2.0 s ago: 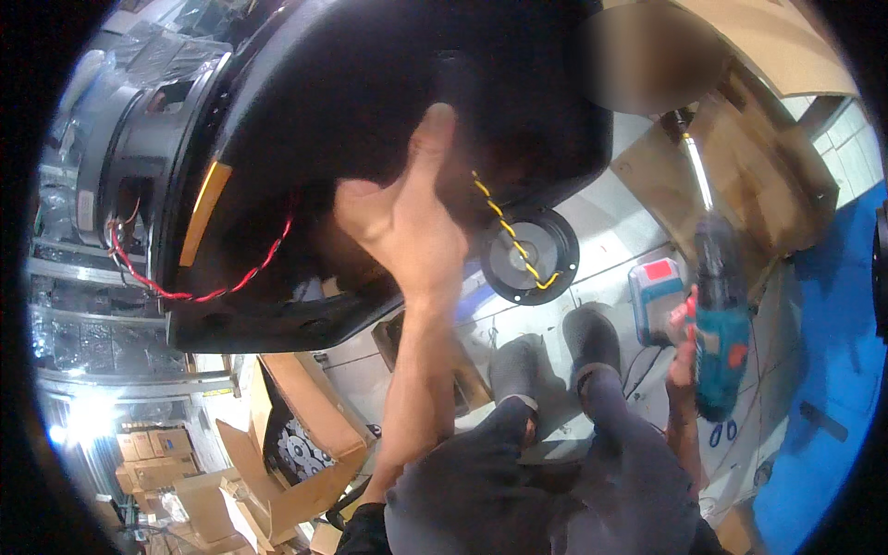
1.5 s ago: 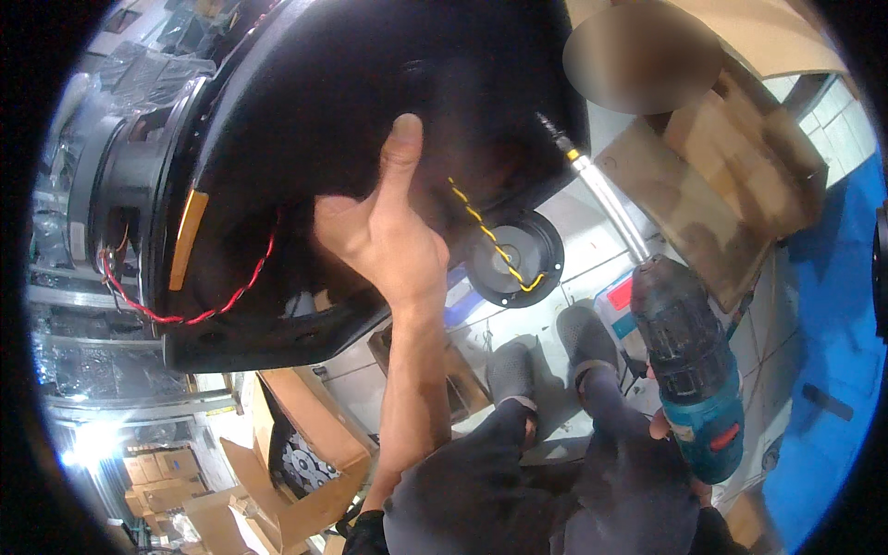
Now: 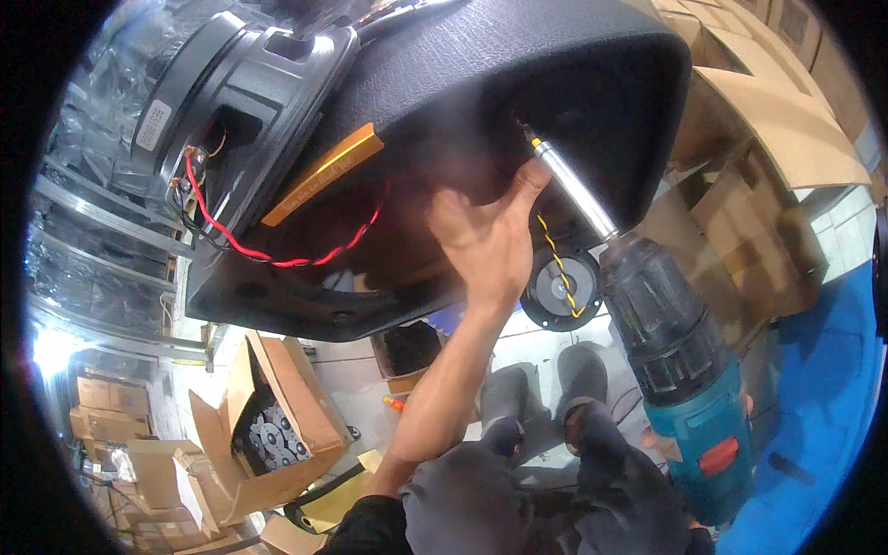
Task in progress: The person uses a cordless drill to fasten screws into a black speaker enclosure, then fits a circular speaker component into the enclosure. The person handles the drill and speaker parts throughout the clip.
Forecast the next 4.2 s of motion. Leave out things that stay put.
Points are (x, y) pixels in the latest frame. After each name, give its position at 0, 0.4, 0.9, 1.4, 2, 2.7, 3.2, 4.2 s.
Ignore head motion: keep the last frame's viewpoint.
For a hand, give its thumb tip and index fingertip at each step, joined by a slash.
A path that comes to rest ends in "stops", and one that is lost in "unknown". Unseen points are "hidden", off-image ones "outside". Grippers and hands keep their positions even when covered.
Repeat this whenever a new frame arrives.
teal cordless drill: (687, 388) (695, 413) (707, 398) (707, 394) (699, 387) (686, 382) (653, 394) (609, 420)
small black screw: (519, 122) (542, 120) (544, 115) (545, 113) hidden hidden hidden hidden
left hand: (541, 163)/(502, 163) (536, 165)/(521, 162) (553, 162)/(528, 154) (552, 167)/(534, 154) (553, 161)/(534, 149) (540, 171)/(522, 147) (537, 163)/(523, 150) (547, 177)/(506, 160)
right hand: (662, 387)/(690, 355) (666, 406)/(700, 378) (666, 403)/(705, 374) (660, 407)/(704, 378) (657, 409)/(707, 377) (665, 408)/(707, 380) (652, 409)/(673, 350) (685, 406)/(706, 341)

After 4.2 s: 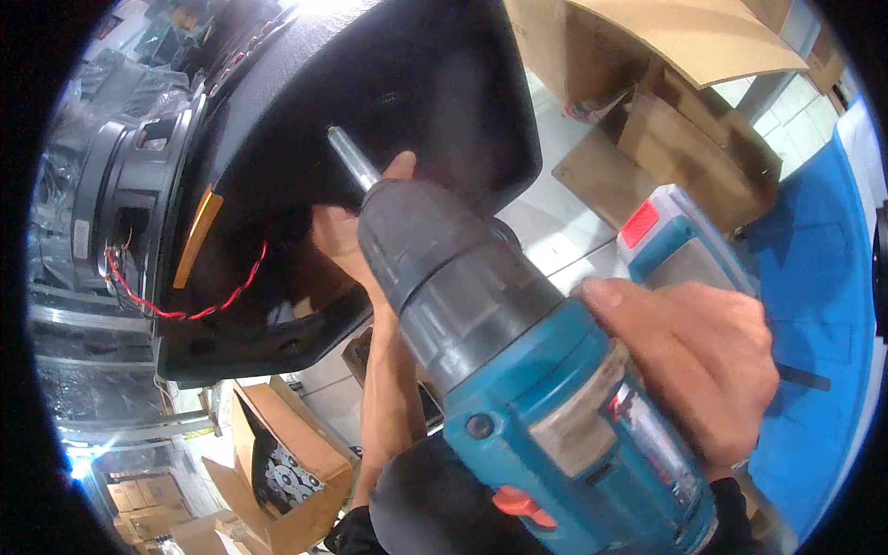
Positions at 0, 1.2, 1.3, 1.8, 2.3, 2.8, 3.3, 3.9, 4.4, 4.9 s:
teal cordless drill: (541, 388) (618, 307) (590, 305) (570, 280) stops
left hand: (410, 163)/(372, 159) (415, 161)/(371, 148) (410, 161)/(361, 146) (405, 163)/(357, 147) (406, 163)/(359, 143) (408, 162)/(356, 143) (407, 153)/(363, 144) (412, 148)/(368, 137) (418, 154)/(364, 137) (412, 154)/(380, 143)
right hand: (604, 363)/(595, 287) (608, 329)/(619, 303) (600, 317)/(606, 284) (590, 293)/(585, 263) (503, 134)/(562, 84) (420, 103)/(478, 59) (431, 89)/(478, 56) (435, 69)/(489, 45) (439, 63)/(469, 48) (431, 61)/(446, 51)

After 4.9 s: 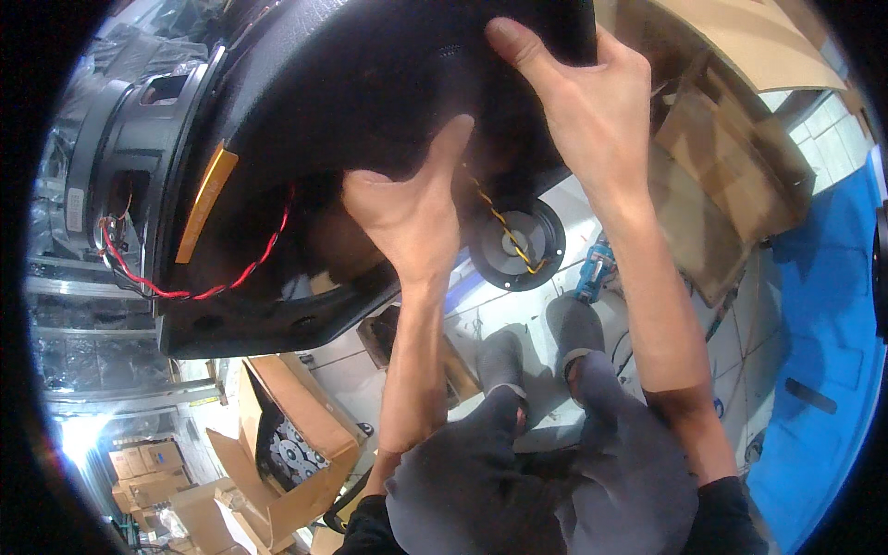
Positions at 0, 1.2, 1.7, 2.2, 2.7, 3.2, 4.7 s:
teal cordless drill: (597, 269) (597, 269) (597, 269) (597, 269) (585, 279) (576, 348) (681, 397)
left hand: (458, 123)/(422, 108) (444, 123)/(396, 109) (394, 291)/(366, 272) (435, 340)/(424, 330) (429, 360)/(424, 360) (425, 345)/(420, 342) (523, 331)/(524, 322)
right hand: (496, 20)/(507, 14) (617, 308)/(617, 298) (621, 307)/(624, 268) (617, 293)/(623, 254) (620, 274)/(625, 247) (644, 330)/(644, 315) (668, 417)/(680, 408)

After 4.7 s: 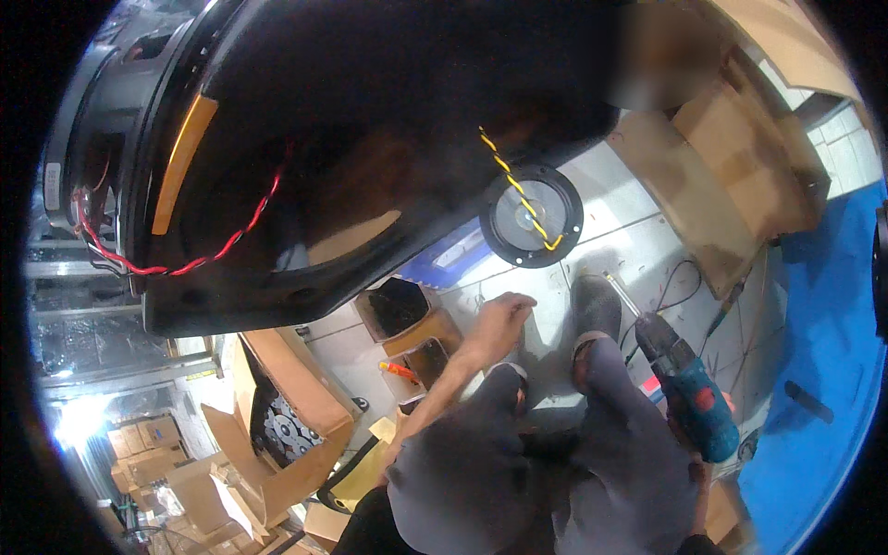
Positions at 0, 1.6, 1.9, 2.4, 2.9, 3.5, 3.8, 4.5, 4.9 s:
teal cordless drill: (690, 391) (654, 396) (660, 358) (669, 341) (697, 340) (710, 328) (696, 321) (657, 339) (646, 394)
small black screw: hidden (480, 138) (467, 101) (467, 92) (502, 82) (523, 78) hidden hidden hidden
left hand: (527, 310)/(528, 301) (462, 165)/(511, 161) (444, 113)/(488, 98) (441, 107)/(484, 89) (422, 102)/(424, 106) (407, 90)/(433, 131) (413, 93)/(435, 130) (409, 100)/(421, 103) (422, 94)/(403, 100)
right hand: (669, 408)/(681, 400) (666, 360)/(680, 373) (652, 323)/(647, 291) (673, 337)/(676, 312) (686, 352)/(694, 332) (683, 354)/(697, 340) (677, 355)/(691, 345) (646, 339)/(643, 277) (655, 391)/(674, 335)

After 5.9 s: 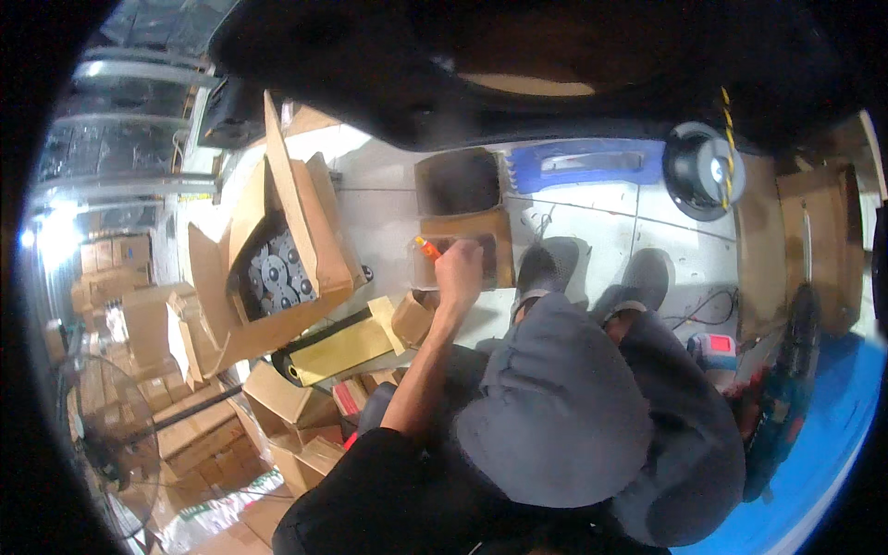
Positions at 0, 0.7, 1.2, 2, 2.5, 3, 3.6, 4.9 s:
teal cordless drill: (780, 400) (769, 404) (720, 390) (717, 392) (721, 409) (695, 428) (688, 416) (733, 385)
small black screw: hidden hidden hidden hidden hidden (750, 173) (746, 188) (730, 46)
left hand: (479, 248)/(473, 244) (486, 262)/(484, 246) (479, 264)/(478, 245) (460, 257)/(462, 249) (538, 209)/(540, 213) (748, 162)/(752, 166) (732, 182)/(743, 175) (704, 43)/(678, 45)
right hand: (711, 387)/(727, 382) (710, 383)/(725, 383) (685, 389)/(701, 392) (680, 394)/(692, 391) (701, 385)/(719, 394) (704, 410)/(708, 419) (679, 409)/(692, 417) (717, 380)/(714, 388)

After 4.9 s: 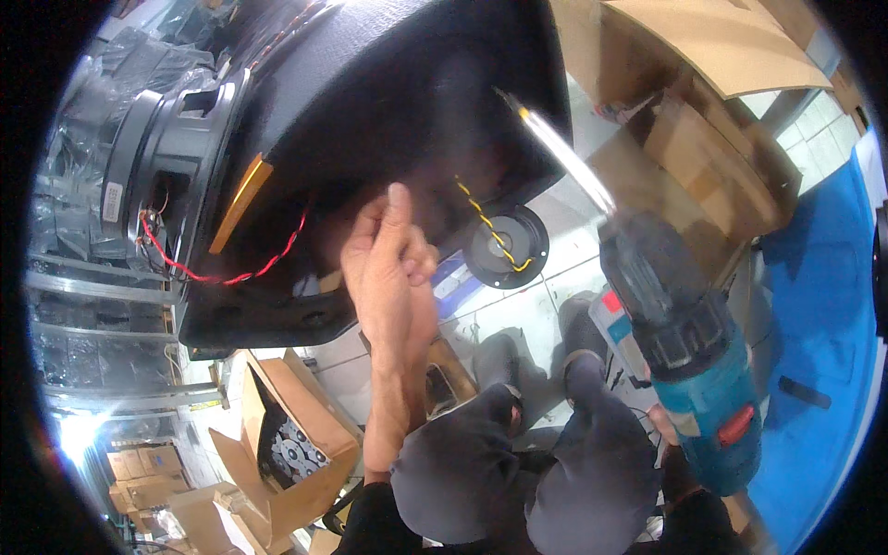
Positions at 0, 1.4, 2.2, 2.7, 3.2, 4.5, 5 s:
teal cordless drill: (691, 364) hidden (666, 301) (665, 289) (677, 300) (655, 410) (640, 410)
small black screw: (502, 94) hidden (468, 44) hidden hidden hidden hidden
left hand: (391, 193)/(399, 192) (411, 144)/(397, 188) (413, 140)/(400, 194) (411, 143)/(401, 178) (394, 159)/(387, 199) (456, 274)/(477, 276) (457, 282)/(464, 281)

